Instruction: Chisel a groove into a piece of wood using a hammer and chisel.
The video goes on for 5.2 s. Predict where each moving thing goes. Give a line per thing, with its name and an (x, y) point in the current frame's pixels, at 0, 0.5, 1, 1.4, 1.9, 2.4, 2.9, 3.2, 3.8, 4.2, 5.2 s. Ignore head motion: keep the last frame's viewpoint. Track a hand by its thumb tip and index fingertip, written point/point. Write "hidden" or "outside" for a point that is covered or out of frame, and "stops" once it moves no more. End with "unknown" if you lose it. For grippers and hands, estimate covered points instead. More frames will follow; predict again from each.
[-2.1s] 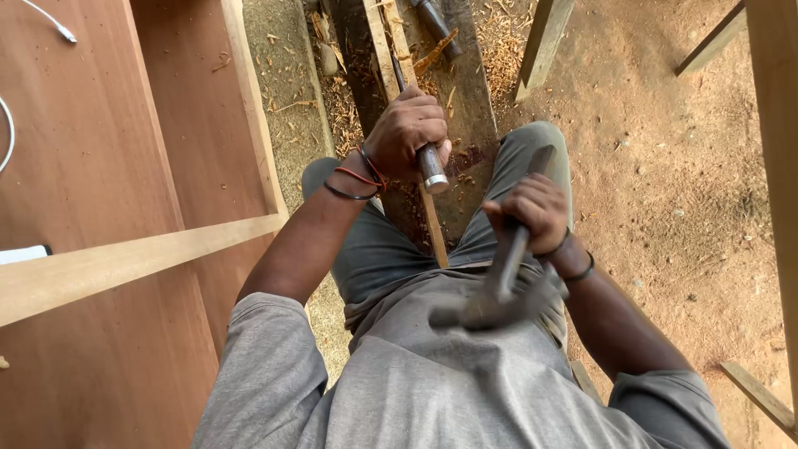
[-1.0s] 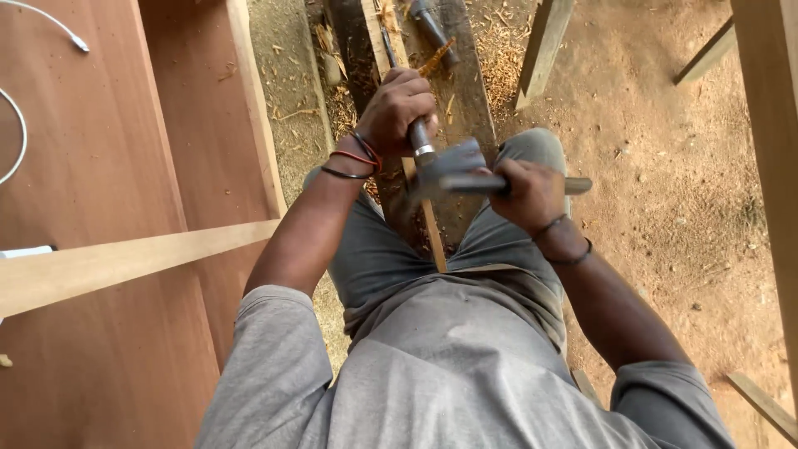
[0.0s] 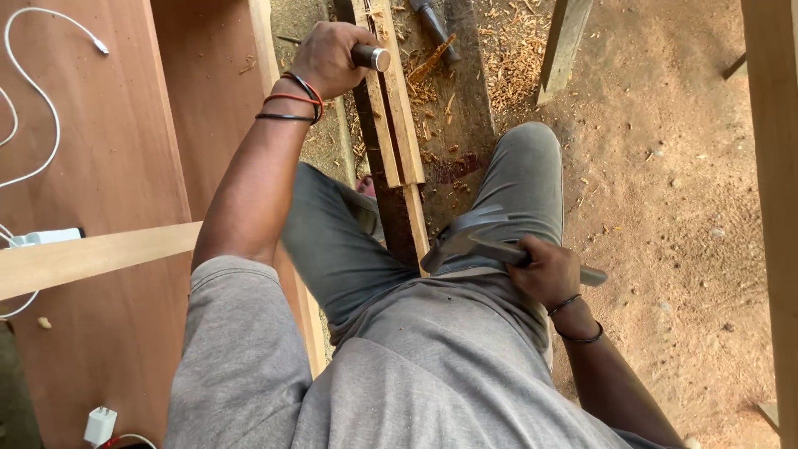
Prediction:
claw hammer: (499, 252) (504, 252) (515, 244) (501, 279) (459, 273) (456, 234) (448, 262) (445, 226) (456, 265) (454, 256) (441, 236)
narrow chisel with metal-capped handle: (337, 50) (361, 96) (388, 147) (383, 160) (378, 155) (375, 148) (371, 148) (369, 144) (365, 142) (362, 158) (367, 153)
left hand: (369, 56)/(379, 47) (380, 17)/(369, 22) (430, 192)/(404, 178) (428, 191)/(402, 181) (418, 162)/(395, 167) (414, 162)/(391, 169) (411, 155)/(390, 162) (408, 149)/(390, 156) (403, 148)/(386, 152) (400, 168)/(378, 177) (404, 150)/(386, 158)
right hand: (507, 259)/(522, 256) (512, 259)/(524, 254) (511, 256)/(520, 244) (482, 247)/(506, 245) (448, 231)/(480, 239) (451, 214)/(485, 224) (438, 227)/(472, 235) (445, 217)/(465, 219) (438, 211)/(466, 222) (440, 217)/(466, 225) (438, 218)/(466, 224)

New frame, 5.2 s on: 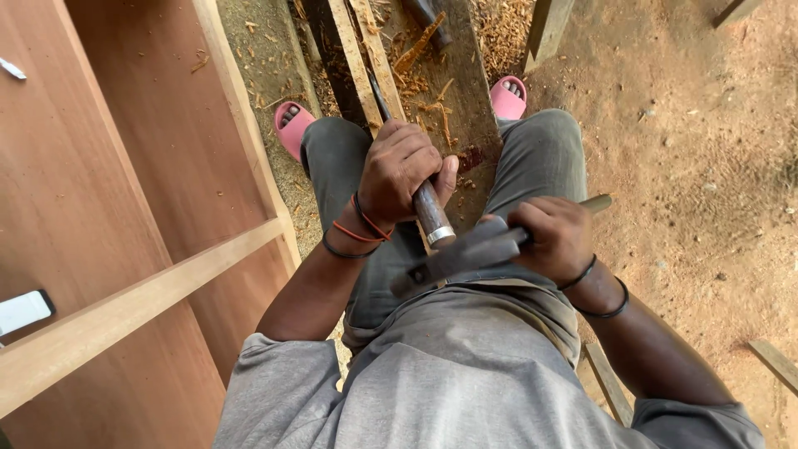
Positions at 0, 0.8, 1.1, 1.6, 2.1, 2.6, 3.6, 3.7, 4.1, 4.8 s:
claw hammer: (493, 243) (503, 275) (497, 255) (494, 237) (499, 266) (508, 261) (484, 193) (484, 205) (493, 224) (481, 211)
narrow chisel with metal-capped handle: (409, 165) (406, 156) (403, 146) (398, 134) (407, 122) (409, 138) (395, 110) (401, 119) (396, 107) (382, 90)
left hand: (454, 157)/(433, 168) (450, 163)/(430, 172) (447, 148)/(428, 157) (444, 134)/(422, 143) (453, 117)/(432, 128) (455, 130)/(434, 142) (439, 114)/(424, 123) (438, 108)/(422, 119) (437, 110)/(420, 116) (422, 99)/(403, 106)
right hand: (487, 224)/(520, 228) (488, 226)/(525, 236) (483, 218)/(513, 222) (492, 207)/(509, 208) (479, 222)/(512, 229) (488, 222)/(525, 231) (491, 194)/(506, 191) (487, 191)/(508, 194) (490, 185)/(515, 185) (477, 181)/(495, 181)

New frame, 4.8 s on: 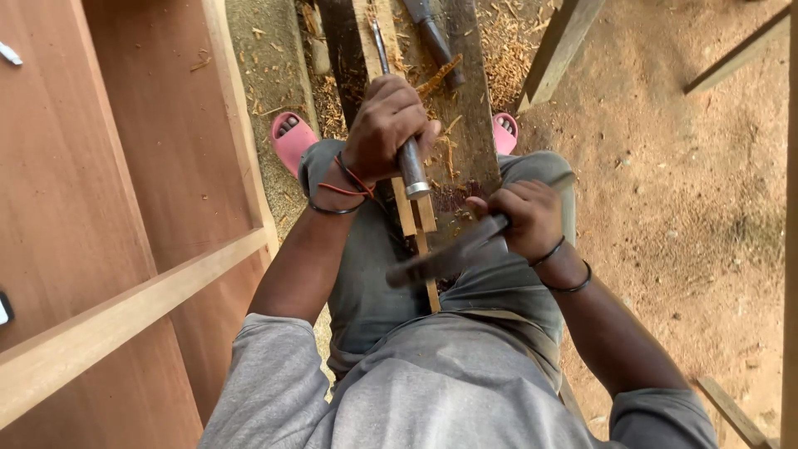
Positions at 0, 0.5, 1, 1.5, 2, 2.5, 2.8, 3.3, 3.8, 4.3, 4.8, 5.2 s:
claw hammer: (480, 237) (463, 180) (543, 251) (520, 281) (477, 218) (471, 216) (468, 208) (469, 245) (482, 204) (508, 206) (497, 200) (493, 191)
narrow chisel with metal-capped handle: (398, 115) (391, 84) (400, 152) (409, 171) (406, 139) (403, 136) (404, 134) (403, 115) (388, 81) (318, 46) outside (356, 75)
left hand: (436, 127)/(416, 132) (438, 102)/(414, 107) (446, 200)/(426, 186) (453, 210)/(425, 197) (453, 171)/(426, 165) (446, 170)/(424, 166) (447, 163)/(427, 155) (448, 145)/(423, 141) (434, 119)/(409, 112) (356, 28)/(346, 5) outside (425, 90)/(405, 87)
right hand: (478, 208)/(496, 210) (471, 180)/(485, 182) (540, 258)/(548, 256) (503, 243)/(530, 260) (488, 217)/(505, 220) (468, 209)/(497, 217) (476, 208)/(493, 210) (468, 210)/(491, 212) (494, 207)/(499, 195) (515, 247)/(531, 225) (503, 236)/(518, 214) (501, 231)/(519, 217)

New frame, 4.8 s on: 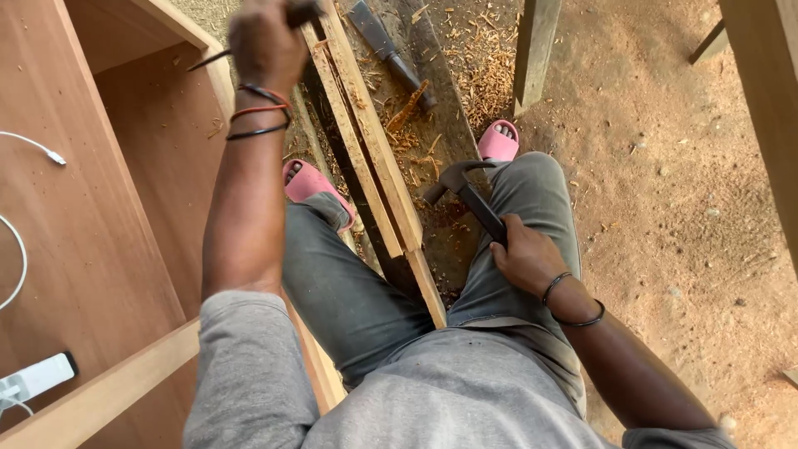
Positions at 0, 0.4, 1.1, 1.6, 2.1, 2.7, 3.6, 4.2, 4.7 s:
claw hammer: (481, 210) (475, 202) (495, 187) (540, 300) (495, 312) (488, 269) (471, 249) (466, 240) (474, 262)
narrow chisel with metal-capped handle: (259, 35) (291, 135) (409, 227) (397, 208) (392, 208) (388, 206) (382, 192) (376, 182) (372, 173)
left hand: (281, 14)/(283, 11) (354, 132)/(339, 133) (461, 252)/(429, 248) (446, 212)/(416, 226) (437, 199)/(414, 215) (431, 190)/(408, 207) (424, 179)/(403, 194) (418, 169)/(401, 186) (413, 157)/(394, 173)
right hand: (493, 244)/(506, 219) (491, 238)/(507, 222) (501, 222)/(518, 206) (535, 297)/(545, 278) (496, 312)/(514, 270) (486, 302)/(506, 257) (475, 282)/(508, 249) (471, 275)/(503, 241) (475, 284)/(507, 247)

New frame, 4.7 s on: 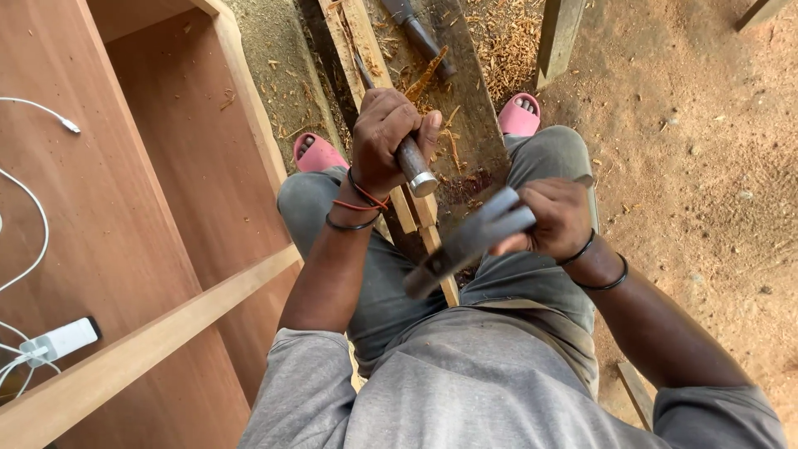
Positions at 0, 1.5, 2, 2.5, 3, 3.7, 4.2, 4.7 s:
claw hammer: (493, 231) (537, 235) (539, 230) (539, 225) (548, 217) (557, 210) (567, 212) (567, 218)
narrow chisel with metal-capped handle: (393, 127) (292, 44) (307, 77) (284, 41) (442, 120) (415, 151) stops
wide flat chisel: (415, 30) (415, 30) (415, 30) (415, 30) (415, 30) (415, 30) (415, 30) (427, 57)
left hand: (437, 113)/(415, 131) (334, 55)/(334, 37) (348, 83)/(346, 77) (355, 29)/(353, 9) (478, 212)/(454, 167) (482, 192)/(479, 164) (400, 217)/(429, 165) (400, 11)/outside
right hand: (492, 253)/(528, 217) (531, 254)/(556, 249) (532, 249)/(557, 244) (535, 244)/(565, 245) (544, 238)/(569, 238) (556, 229)/(573, 229) (567, 231)/(578, 240) (563, 233)/(568, 239)

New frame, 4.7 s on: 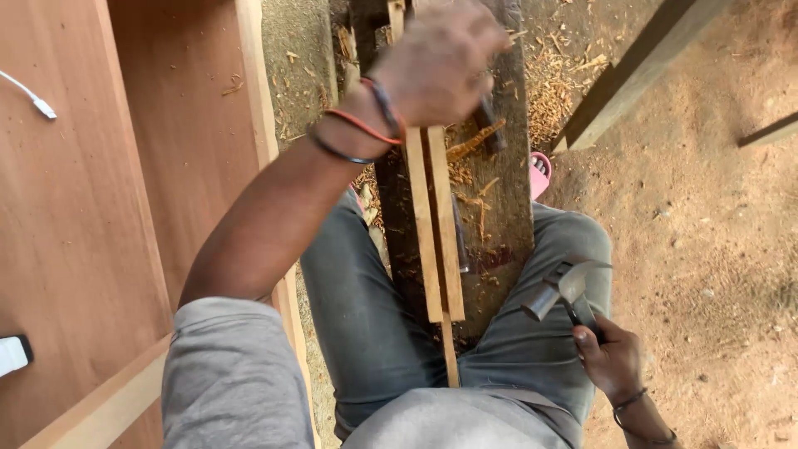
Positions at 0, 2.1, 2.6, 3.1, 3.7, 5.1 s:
claw hammer: (581, 312) (563, 276) (587, 278) (563, 276) (563, 275) (609, 255)
wide flat chisel: (486, 110) hidden hidden hidden (416, 82) (406, 86)
right hand: (574, 328)/(576, 332) (553, 298)/(577, 312) (570, 313)/(589, 302) (558, 332)/(616, 297) (568, 341)/(631, 303) (577, 326)/(616, 315)

